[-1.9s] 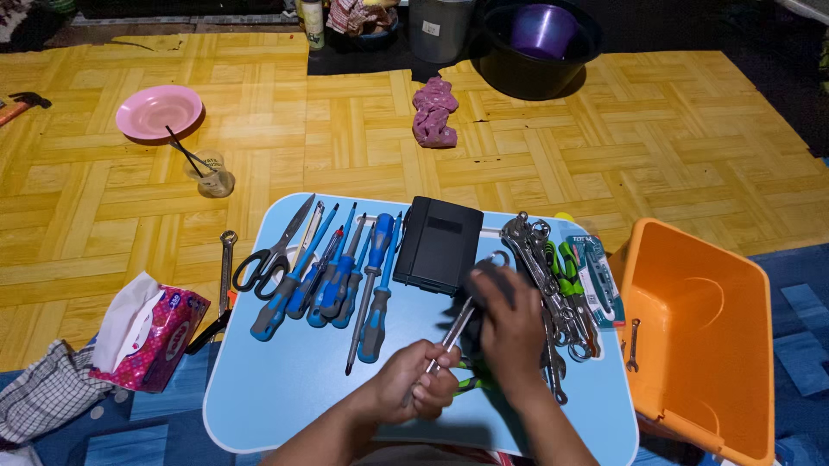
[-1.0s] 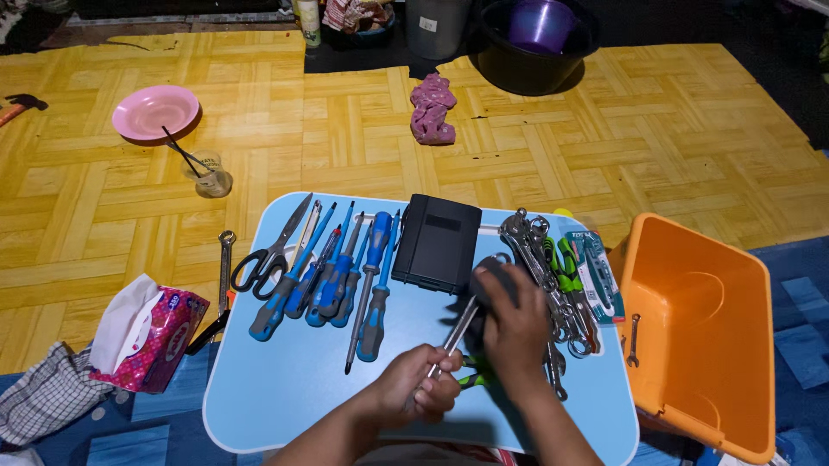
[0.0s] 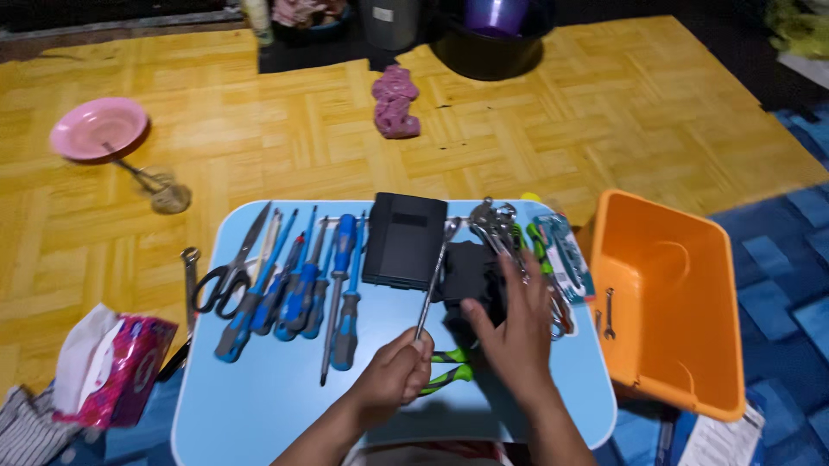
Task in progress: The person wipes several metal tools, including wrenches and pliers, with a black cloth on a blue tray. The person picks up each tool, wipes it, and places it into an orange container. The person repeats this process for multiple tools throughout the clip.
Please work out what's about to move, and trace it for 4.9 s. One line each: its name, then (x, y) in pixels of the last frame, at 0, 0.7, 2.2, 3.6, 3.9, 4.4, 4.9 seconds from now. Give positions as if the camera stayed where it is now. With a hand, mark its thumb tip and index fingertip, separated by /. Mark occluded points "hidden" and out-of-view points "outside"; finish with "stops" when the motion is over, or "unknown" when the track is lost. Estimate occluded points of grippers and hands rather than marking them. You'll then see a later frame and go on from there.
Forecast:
black cloth: (469, 276) (469, 276) (469, 276) (456, 301) (460, 293) (432, 287) (457, 264)
large silver combination wrench: (433, 285) (643, 264) (608, 275) hidden hidden hidden hidden
small silver combination wrench: hidden hidden hidden (411, 286) (409, 276) (413, 311) (426, 312)
left hand: (420, 342)/(427, 358) (486, 338)/(485, 320) (492, 349)/(492, 331) (377, 327)/(396, 334) (377, 324)/(400, 316) (393, 336)/(413, 336) (403, 346)/(417, 354)
right hand: (473, 303)/(506, 259) (637, 251)/(626, 245) (540, 264)/(539, 267) (449, 323)/(447, 261) (472, 296)/(458, 262) (442, 306)/(413, 279) (471, 299)/(451, 259)

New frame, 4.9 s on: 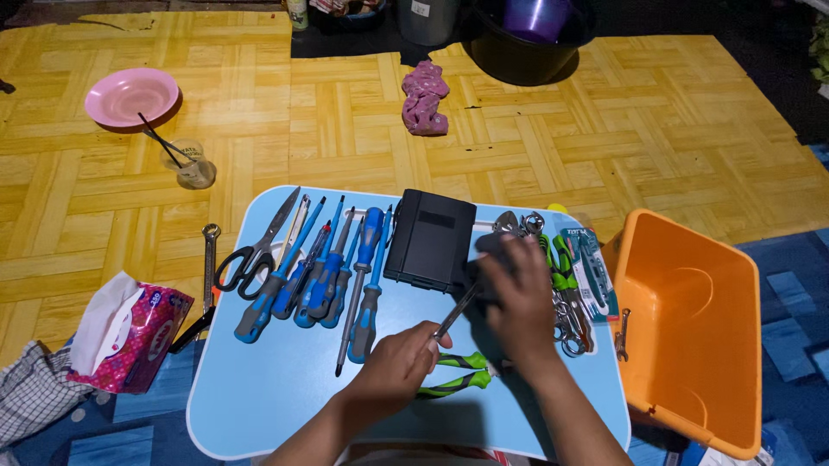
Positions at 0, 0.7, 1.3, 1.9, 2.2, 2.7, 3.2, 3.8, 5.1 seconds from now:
black cloth: (490, 265) (443, 306) (462, 287) (495, 273) (448, 298) (487, 269) (487, 274) (473, 355) (515, 303)
small silver combination wrench: (457, 311) (474, 272) (447, 315) (463, 309) (478, 269) (459, 312) (456, 315) (465, 290) (449, 283)
left hand: (432, 342)/(445, 352) (432, 332)/(439, 335) (432, 338)/(442, 347) (438, 343)/(442, 359) (434, 328)/(441, 345) (438, 341)/(443, 354) (432, 347)/(436, 358) (450, 333)/(452, 302) (431, 316)/(441, 284)
right hand: (500, 302)/(486, 260) (452, 343)/(436, 316) (476, 326)/(458, 292) (504, 305)/(491, 265) (445, 331)/(439, 305) (492, 310)/(478, 276) (483, 310)/(479, 271) (455, 346)/(449, 319) (545, 275)/(535, 257)

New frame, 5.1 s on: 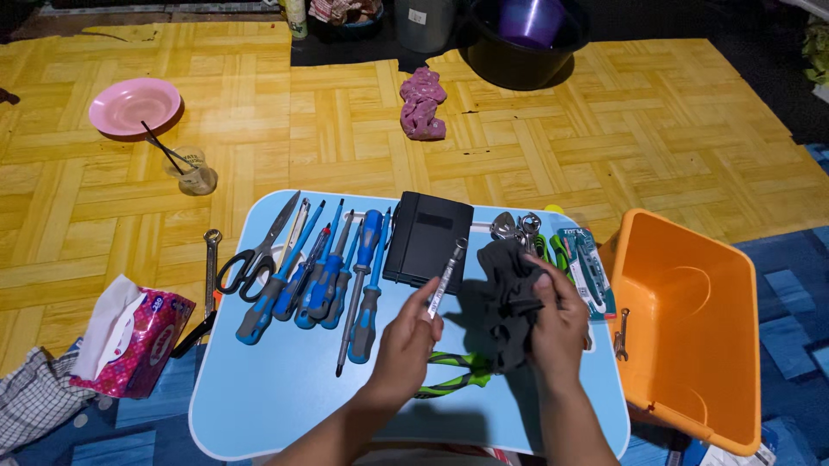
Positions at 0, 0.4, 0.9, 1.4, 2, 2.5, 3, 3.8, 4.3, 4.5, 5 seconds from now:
black cloth: (509, 300) (516, 293) (473, 300) (475, 295) (478, 309) (464, 311) (462, 315) (481, 310) stops
small silver combination wrench: (444, 281) (449, 274) (464, 301) (479, 326) (467, 321) (461, 332) (472, 333) (490, 334) (648, 274) (621, 303) (605, 322)
left hand: (426, 314)/(437, 282) (430, 308)/(443, 280) (470, 330)/(471, 315) (469, 336)/(482, 338) (459, 333)/(462, 327) (457, 334)/(464, 338) (451, 331)/(452, 342) (461, 327)/(488, 348) (479, 350)/(485, 329) (477, 351)/(486, 329) (469, 357)/(483, 328)
right hand: (538, 272)/(528, 254) (616, 269)/(598, 266) (501, 300)/(491, 287) (507, 268)/(509, 261) (506, 273)/(509, 270) (481, 287)/(497, 265) (479, 291)/(473, 286) (517, 331)/(507, 310) (634, 284)/(639, 289) (612, 334)/(618, 328) (595, 322)/(597, 329)

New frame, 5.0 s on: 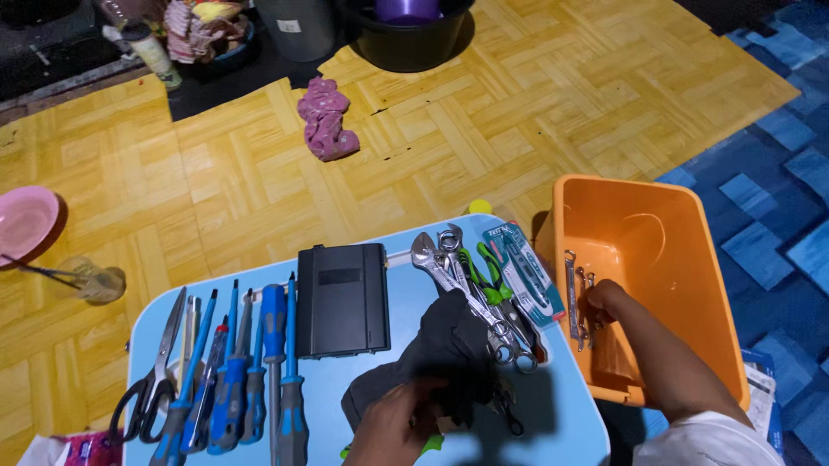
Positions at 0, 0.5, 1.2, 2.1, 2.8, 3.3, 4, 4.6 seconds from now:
black cloth: (434, 360) (436, 364) (465, 378) (513, 425) (522, 404) (522, 404) (522, 404) (508, 435)
green-handled cutting pliers: (427, 440) (427, 440) (427, 440) (417, 418) (540, 372) (627, 251) (618, 279) (621, 283)
left hand: (428, 418)/(438, 377) (426, 408)/(419, 370) (448, 414)/(445, 376) (427, 438)/(422, 409) (477, 353)/(466, 307) (499, 376)/(509, 348) (492, 372)/(501, 351) (483, 337)/(479, 313)
right hand: (573, 300)/(578, 307) (561, 292)/(570, 264) (474, 392)/(477, 341) (542, 465)/(535, 382) (595, 397)/(538, 367) (607, 248)/(619, 266) (602, 267)/(617, 259) outside/(487, 372)

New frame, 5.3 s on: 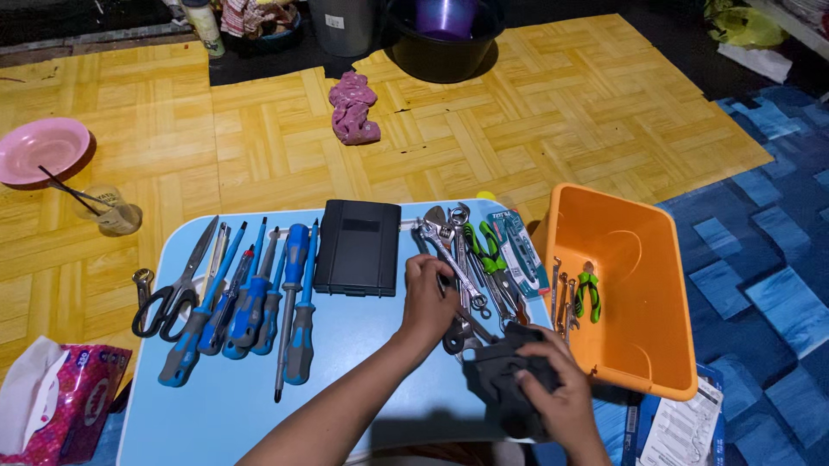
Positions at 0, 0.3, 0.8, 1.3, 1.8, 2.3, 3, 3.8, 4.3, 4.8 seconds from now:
black cloth: (510, 378) (543, 369) (496, 376) (370, 409) (346, 410) (367, 346) (371, 343) (373, 341) (347, 410) (373, 346)
dull steel combination wrench: (435, 265) (423, 301) (374, 373) (366, 390) (379, 344) (360, 387) (360, 384) (363, 381) (380, 341) (362, 379)
left hand: (450, 291)/(447, 274) (426, 303)/(421, 268) (368, 377)/(389, 366) (347, 394)/(370, 396) (332, 427)/(357, 399) (336, 434)/(360, 391) (334, 434)/(361, 388) (335, 438)/(364, 392) (334, 438)/(361, 399) (335, 436)/(363, 391)
right hand: (523, 376)/(525, 356) (552, 373)/(559, 348) (511, 364)/(517, 344) (391, 420)/(378, 398) (360, 407)/(331, 384) (391, 340)/(380, 320) (397, 326)/(387, 310) (396, 329)/(386, 310) (359, 406)/(342, 390) (392, 336)/(381, 319)

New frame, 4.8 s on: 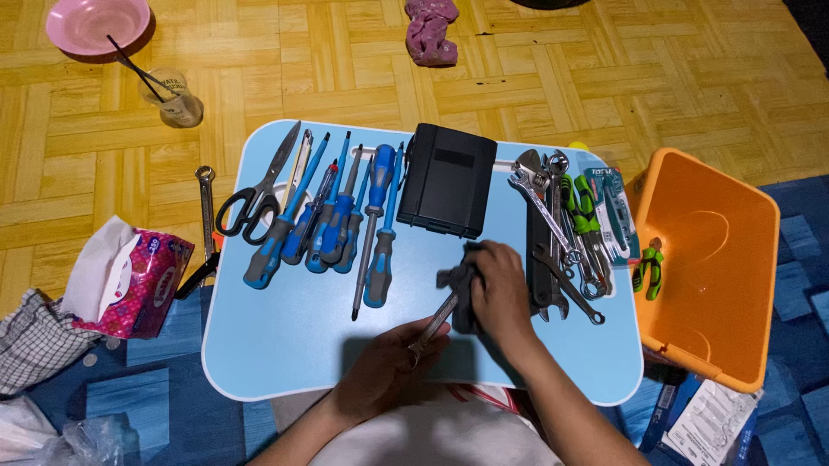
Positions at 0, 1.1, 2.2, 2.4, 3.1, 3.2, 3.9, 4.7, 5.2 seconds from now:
black cloth: (464, 285) (484, 285) (440, 331) (429, 343) (430, 339) (428, 339) (426, 339) (428, 339) (466, 301)
dull steel combination wrench: (443, 315) (443, 308) (468, 273) (461, 280) (462, 281) (464, 280) (462, 281) (463, 281) (422, 315)
left hand: (413, 362)/(441, 325) (409, 338)/(418, 319) (406, 327)/(418, 327) (398, 328)/(419, 326) (404, 323)/(403, 337) (404, 326)/(404, 335) (404, 323)/(400, 336) (404, 325)/(400, 338) (395, 334)/(423, 320)
right hand: (477, 278)/(469, 260) (499, 273)/(494, 254) (446, 313)/(432, 294) (438, 330)/(420, 314) (439, 327)/(424, 311) (436, 320)/(422, 307) (432, 331)/(417, 318) (430, 330)/(417, 314) (454, 301)/(471, 265)

